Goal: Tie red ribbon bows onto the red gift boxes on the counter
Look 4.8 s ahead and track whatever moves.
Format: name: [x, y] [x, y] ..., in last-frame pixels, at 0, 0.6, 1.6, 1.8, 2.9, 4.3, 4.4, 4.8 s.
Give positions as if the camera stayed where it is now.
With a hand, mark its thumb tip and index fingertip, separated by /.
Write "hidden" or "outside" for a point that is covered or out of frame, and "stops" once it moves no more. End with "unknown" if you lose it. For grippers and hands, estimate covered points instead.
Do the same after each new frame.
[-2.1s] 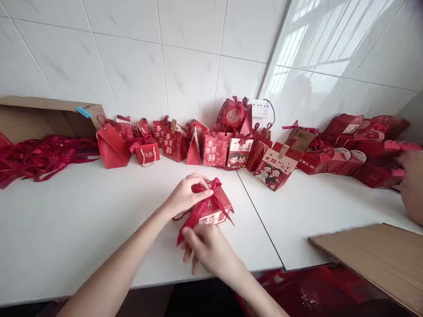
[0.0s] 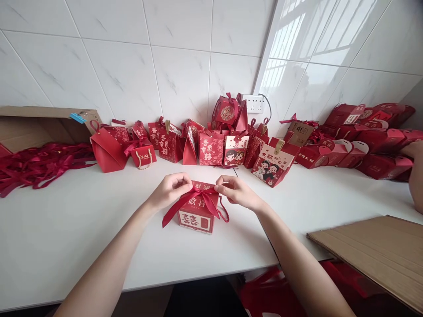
red gift box with cord handles: [198, 210] [195, 212] [211, 262] [211, 262] [199, 227] [166, 280] [168, 277] [167, 282]
red satin ribbon: [199, 195] [199, 196] [191, 220] [178, 223] [195, 220] [175, 259] [177, 254] [176, 260]
left hand: [195, 184]/[190, 188] [184, 207]/[170, 218] [92, 93]/[95, 108] [117, 130]/[113, 146] [196, 199]/[200, 201] [169, 236]/[170, 239] [170, 236]/[171, 240] [170, 238]/[170, 233]
right hand: [212, 184]/[219, 189] [207, 211]/[221, 222] [253, 92]/[262, 142] [217, 162]/[231, 181] [206, 203]/[206, 207] [181, 237]/[181, 242] [183, 236]/[184, 241] [181, 238]/[184, 242]

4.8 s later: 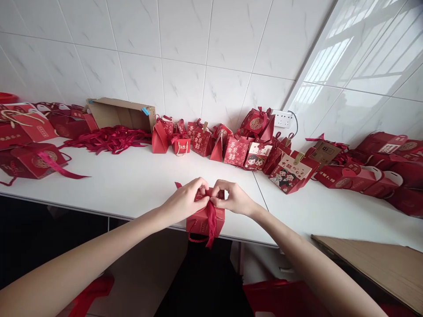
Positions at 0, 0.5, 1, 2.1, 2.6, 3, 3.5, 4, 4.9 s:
red satin ribbon: [210, 208] [212, 205] [212, 204] [208, 198] [207, 191] [203, 183] [198, 181] [185, 167] [236, 132]
left hand: [206, 197]/[205, 195] [203, 192]/[202, 195] [206, 194]/[205, 196] [203, 178]/[201, 181] [199, 171]/[196, 174] [188, 154]/[182, 160] [180, 135]/[184, 142] [178, 148]/[168, 154] [216, 142]/[218, 136]
right hand: [212, 200]/[215, 202] [215, 199]/[217, 201] [212, 198]/[211, 197] [205, 196]/[212, 196] [210, 197]/[216, 198] [212, 199]/[215, 201] [226, 175]/[229, 181] [261, 144]/[260, 150] [245, 139]/[240, 149]

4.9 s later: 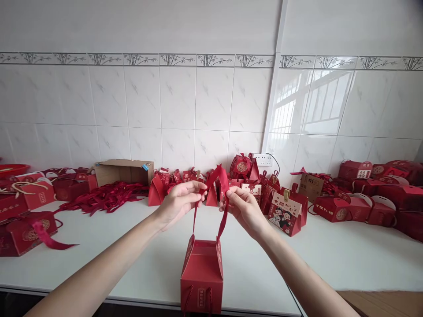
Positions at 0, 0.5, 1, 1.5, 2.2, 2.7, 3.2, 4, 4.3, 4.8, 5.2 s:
red gift box with cord handles: [202, 276] [202, 277] [203, 280] [203, 278] [206, 275] [207, 273] [206, 272] [209, 275] [210, 274] [213, 274] [223, 288]
red satin ribbon: [218, 188] [222, 190] [213, 185] [212, 194] [215, 207] [217, 200] [211, 239] [215, 248] [214, 254] [216, 253] [224, 270]
left hand: [205, 195]/[207, 189] [199, 188]/[200, 181] [218, 188]/[215, 191] [214, 183]/[212, 187] [222, 202]/[221, 203] [206, 196]/[204, 196] [170, 224]/[163, 231] [160, 241]/[152, 248] [158, 243]/[151, 247] [200, 251]/[199, 254] [207, 270]/[191, 285]
right hand: [227, 190]/[227, 198] [226, 191]/[225, 196] [215, 188]/[216, 198] [220, 198]/[220, 204] [219, 210]/[217, 201] [232, 193]/[233, 189] [272, 239]/[283, 248] [288, 270]/[302, 287] [297, 292]/[317, 308] [248, 274]/[247, 273] [232, 268]/[242, 273]

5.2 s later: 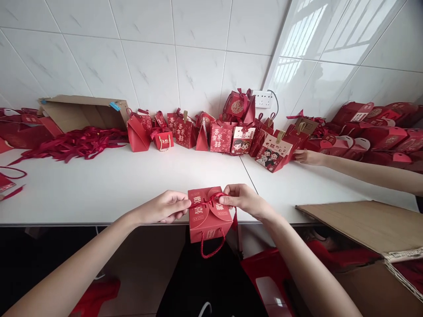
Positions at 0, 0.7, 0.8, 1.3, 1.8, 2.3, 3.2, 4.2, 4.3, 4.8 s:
red satin ribbon: [211, 201] [206, 205] [206, 205] [202, 197] [199, 194] [200, 195] [200, 192] [204, 193] stops
left hand: [194, 202]/[181, 213] [190, 208]/[182, 206] [188, 211]/[183, 206] [190, 196]/[181, 207] [184, 197]/[184, 201] [197, 194]/[197, 203] [198, 186]/[198, 190] [203, 189]/[202, 193] [201, 190]/[200, 191] [203, 188]/[199, 195]
right hand: [218, 199]/[227, 202] [223, 206]/[229, 209] [223, 206]/[230, 211] [211, 196]/[201, 199] [207, 192]/[197, 197] [204, 191]/[201, 191] [204, 190]/[216, 188] [208, 191]/[211, 191] stops

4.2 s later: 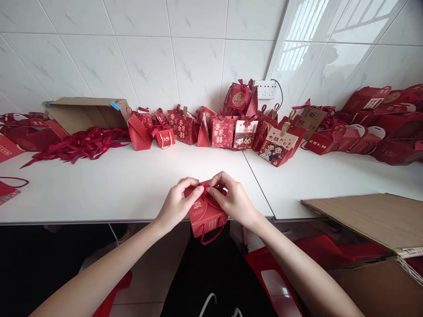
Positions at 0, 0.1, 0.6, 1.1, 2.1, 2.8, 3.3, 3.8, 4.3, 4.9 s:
red satin ribbon: [204, 190] [204, 190] [205, 191] [204, 191] [204, 194] [205, 195] [203, 193] [204, 193] [208, 196] [210, 197]
left hand: [203, 186]/[203, 190] [202, 187]/[201, 188] [203, 185]/[199, 192] [202, 183]/[200, 188] [197, 199]/[191, 207] [195, 195]/[190, 207] [196, 194]/[193, 205] [195, 195]/[191, 206] [196, 194]/[184, 207] [197, 200]/[192, 204]
right hand: [208, 188]/[211, 188] [209, 188]/[212, 188] [210, 188]/[211, 190] [208, 197]/[206, 196] [219, 194]/[225, 205] [218, 194]/[224, 200] [206, 200]/[203, 196] [210, 198]/[211, 194] [220, 189]/[233, 204] [235, 184]/[237, 205]

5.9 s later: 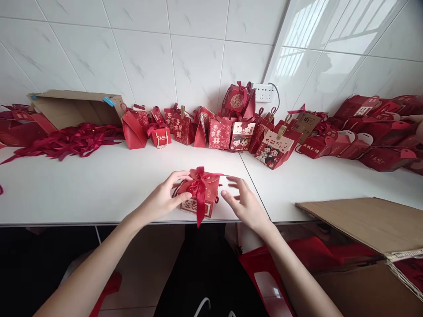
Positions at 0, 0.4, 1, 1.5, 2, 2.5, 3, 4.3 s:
red gift box with cord handles: [200, 194] [195, 183] [195, 192] [196, 195] [197, 200] [208, 200] stops
red satin ribbon: [200, 188] [200, 176] [193, 188] [201, 188] [201, 192] [208, 192] stops
left hand: [192, 192]/[192, 176] [179, 171]/[182, 171] [180, 243]/[183, 239] [198, 182]/[200, 183] [200, 186]/[198, 190] [202, 190]/[205, 192] [203, 190]/[205, 194] [196, 180]/[198, 181]
right hand: [222, 191]/[223, 182] [222, 192]/[222, 190] [202, 211]/[194, 171] [210, 193]/[222, 209] [204, 205]/[224, 224] [219, 207]/[220, 229] [225, 214]/[234, 240] [217, 180]/[218, 183]

